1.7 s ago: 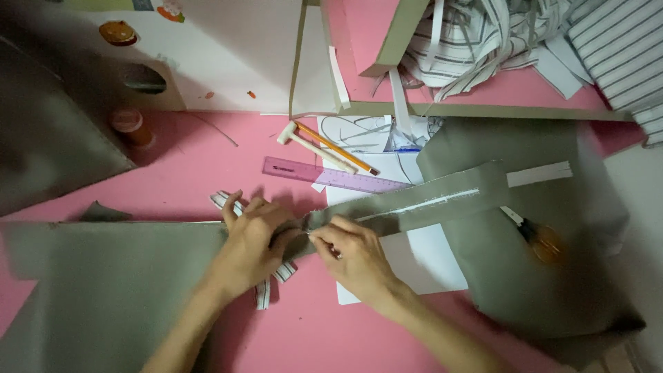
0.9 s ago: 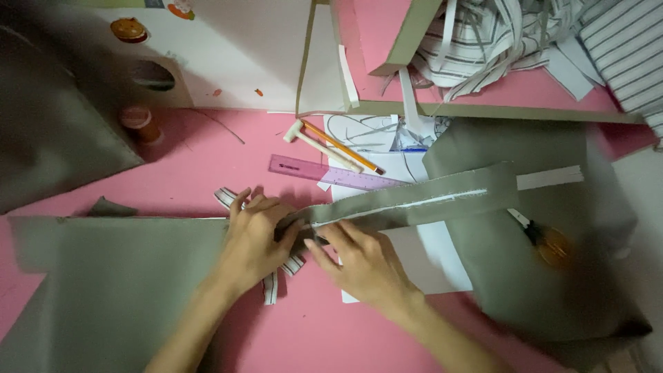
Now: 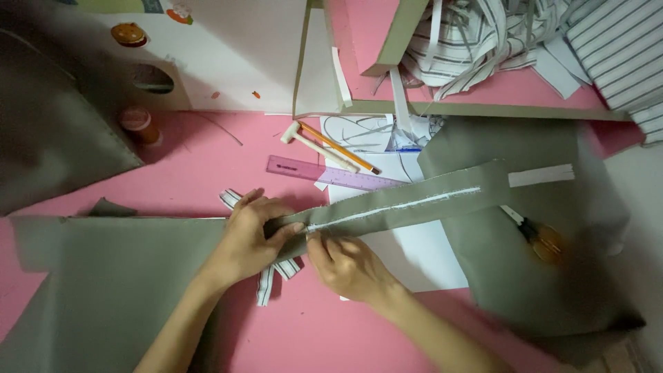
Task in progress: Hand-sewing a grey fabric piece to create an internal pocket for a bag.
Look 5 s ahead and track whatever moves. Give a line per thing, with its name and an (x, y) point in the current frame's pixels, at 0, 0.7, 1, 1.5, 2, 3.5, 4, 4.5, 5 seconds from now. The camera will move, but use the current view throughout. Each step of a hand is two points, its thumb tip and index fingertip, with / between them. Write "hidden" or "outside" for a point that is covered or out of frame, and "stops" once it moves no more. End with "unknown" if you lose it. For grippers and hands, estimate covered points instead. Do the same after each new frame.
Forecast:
grey fabric piece with white seam: (321, 218) (317, 236) (317, 241) (316, 240) (312, 244) (316, 238) (311, 241) stops
sewing needle with white thread: (308, 232) (308, 214) (311, 222) (308, 220) (304, 223) (429, 115) (309, 212) (307, 223) (308, 223)
left hand: (297, 230)/(299, 226) (301, 238)/(300, 229) (302, 241)/(299, 233) (296, 241)/(297, 233) (292, 241)/(295, 237) (294, 241)/(293, 237) (290, 237)/(291, 233) stops
right hand: (317, 244)/(309, 239) (311, 205)/(318, 215) (315, 223)/(310, 227) (313, 223)/(302, 230) (305, 219)/(303, 222) (434, 123)/(434, 120) (313, 210)/(308, 215) (318, 222)/(307, 230) (321, 223)/(309, 232)

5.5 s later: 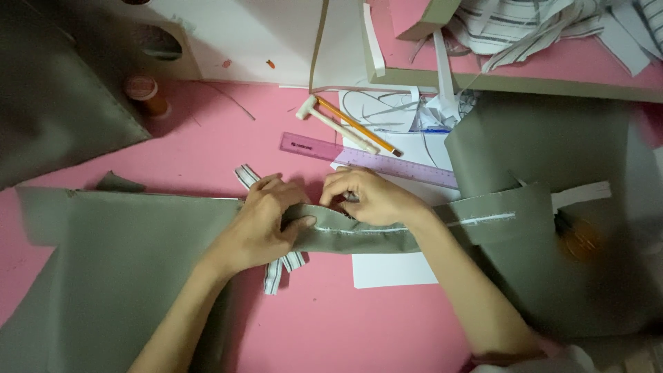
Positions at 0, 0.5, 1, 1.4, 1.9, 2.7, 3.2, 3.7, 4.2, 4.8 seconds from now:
grey fabric piece with white seam: (326, 230) (327, 229) (326, 231) (327, 231) (330, 231) (324, 232) (325, 226) (329, 214) (318, 210) (313, 220)
sewing needle with white thread: (323, 205) (322, 203) (321, 204) (321, 204) (324, 202) (323, 220) (335, 236) (335, 222) (335, 213) (335, 207)
left hand: (303, 223)/(311, 215) (306, 224)/(307, 215) (307, 225)/(310, 217) (306, 226)/(311, 217) (307, 227)/(312, 215) (305, 224)/(296, 220) (307, 223)/(298, 216) (309, 210)/(298, 203) (306, 209)/(299, 191) (301, 220)/(298, 207)
right hand: (337, 208)/(323, 217) (342, 210)/(324, 216) (343, 211)/(323, 217) (347, 213)/(317, 214) (344, 214)/(314, 210) (330, 218)/(324, 207) (391, 215)/(388, 214) (636, 216)/(651, 211) (340, 204)/(340, 199) (340, 210)/(341, 207)

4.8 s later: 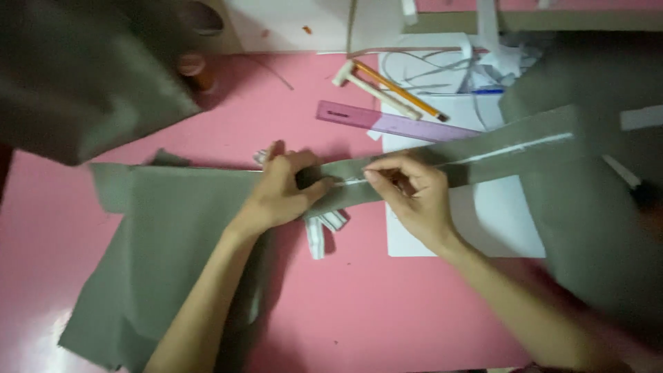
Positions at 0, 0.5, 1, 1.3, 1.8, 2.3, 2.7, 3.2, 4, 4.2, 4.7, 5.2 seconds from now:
sewing needle with white thread: (364, 171) (347, 185) (346, 185) (343, 186) (345, 187) (349, 191) (346, 179) (339, 178) (507, 42) (511, 40) (539, 48) (343, 159)
left hand: (331, 185)/(329, 173) (326, 187)/(321, 177) (326, 186)/(325, 174) (327, 190)/(328, 174) (336, 196)/(340, 188) (329, 188)/(330, 174) (332, 192)/(336, 184) (324, 190)/(328, 187) (327, 193)/(322, 184) (322, 192)/(324, 183) stops
right hand: (369, 174)/(370, 171) (354, 193)/(355, 192) (353, 194)/(354, 193) (354, 194)/(354, 195) (353, 187)/(350, 191) (352, 198)/(355, 204) (358, 161)/(361, 165) (346, 178)/(339, 176) (471, 51)/(483, 53) (511, 57)/(505, 49) (548, 33)/(548, 50) (350, 155)/(342, 159)

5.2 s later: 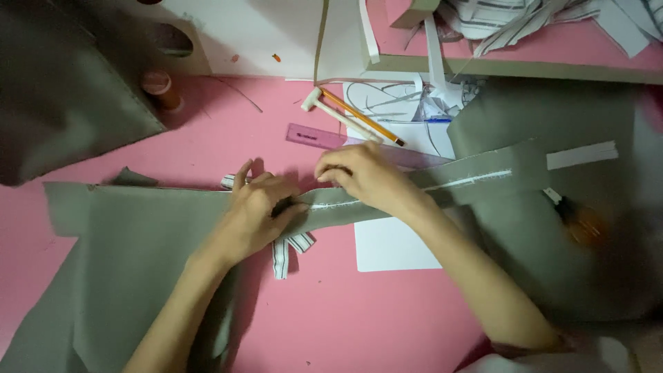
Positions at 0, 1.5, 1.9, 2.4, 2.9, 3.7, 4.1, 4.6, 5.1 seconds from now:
grey fabric piece with white seam: (321, 208) (316, 217) (317, 215) (315, 215) (317, 217) (317, 220) (299, 223) (315, 208) (311, 210)
sewing needle with white thread: (317, 178) (316, 195) (317, 192) (316, 191) (315, 192) (313, 197) (299, 210) (329, 214) (366, 218)
right hand: (324, 174)/(316, 178) (320, 196)/(321, 198) (328, 195)/(322, 199) (324, 197)/(322, 199) (326, 197)/(318, 201) (324, 197)/(311, 202) (301, 213)/(305, 218) (507, 225)/(515, 202) (381, 211)/(376, 200)

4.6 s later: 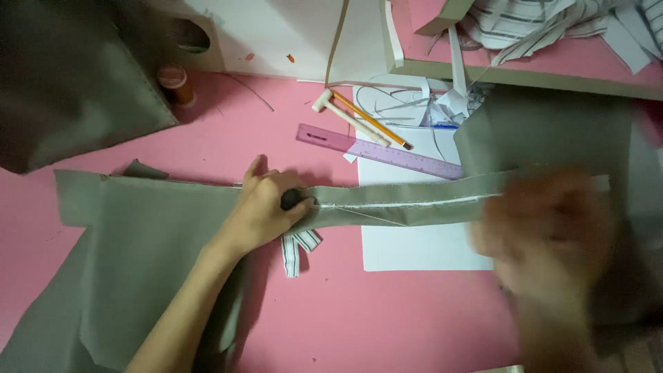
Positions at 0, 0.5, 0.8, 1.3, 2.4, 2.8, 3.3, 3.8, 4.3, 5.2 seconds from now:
grey fabric piece with white seam: (325, 207) (323, 210) (315, 215) (313, 215) (321, 214) (318, 213) (319, 202) (325, 199) (328, 221) (326, 214)
sewing needle with white thread: (344, 212) (382, 217) (318, 209) (319, 215) (323, 212) (320, 207) (321, 214) (319, 212) (323, 204) (460, 98)
left hand: (307, 204)/(308, 195) (304, 209)/(307, 198) (305, 212)/(300, 200) (297, 211)/(299, 201) (297, 206)/(305, 206) (295, 210)/(306, 203) (308, 211)/(299, 203) (306, 217)/(307, 209) (307, 219)/(312, 215) (304, 216)/(305, 203)
right hand: (524, 225)/(531, 204) (397, 210)/(392, 201) (326, 216)/(325, 212) (326, 222)/(327, 219) (328, 220)/(332, 220) (326, 212)/(328, 212) (325, 223)/(333, 232) (327, 221)/(326, 230) (328, 203)/(317, 200) (458, 103)/(455, 108)

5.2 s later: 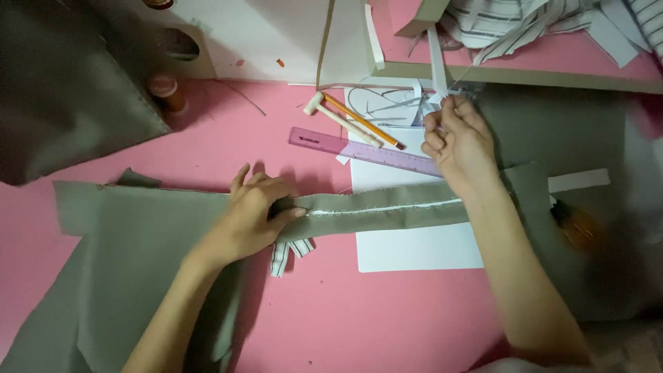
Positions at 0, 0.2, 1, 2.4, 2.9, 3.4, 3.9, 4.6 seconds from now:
sewing needle with white thread: (450, 95) (455, 89) (313, 191) (304, 195) (306, 191) (309, 192) (308, 193) (305, 198)
right hand: (448, 100)/(445, 105) (458, 90)/(454, 93) (315, 188)/(315, 192) (309, 187)/(308, 201) (317, 183)/(312, 198) (318, 190)/(314, 199) (314, 196)/(304, 196) (305, 192)/(304, 189)

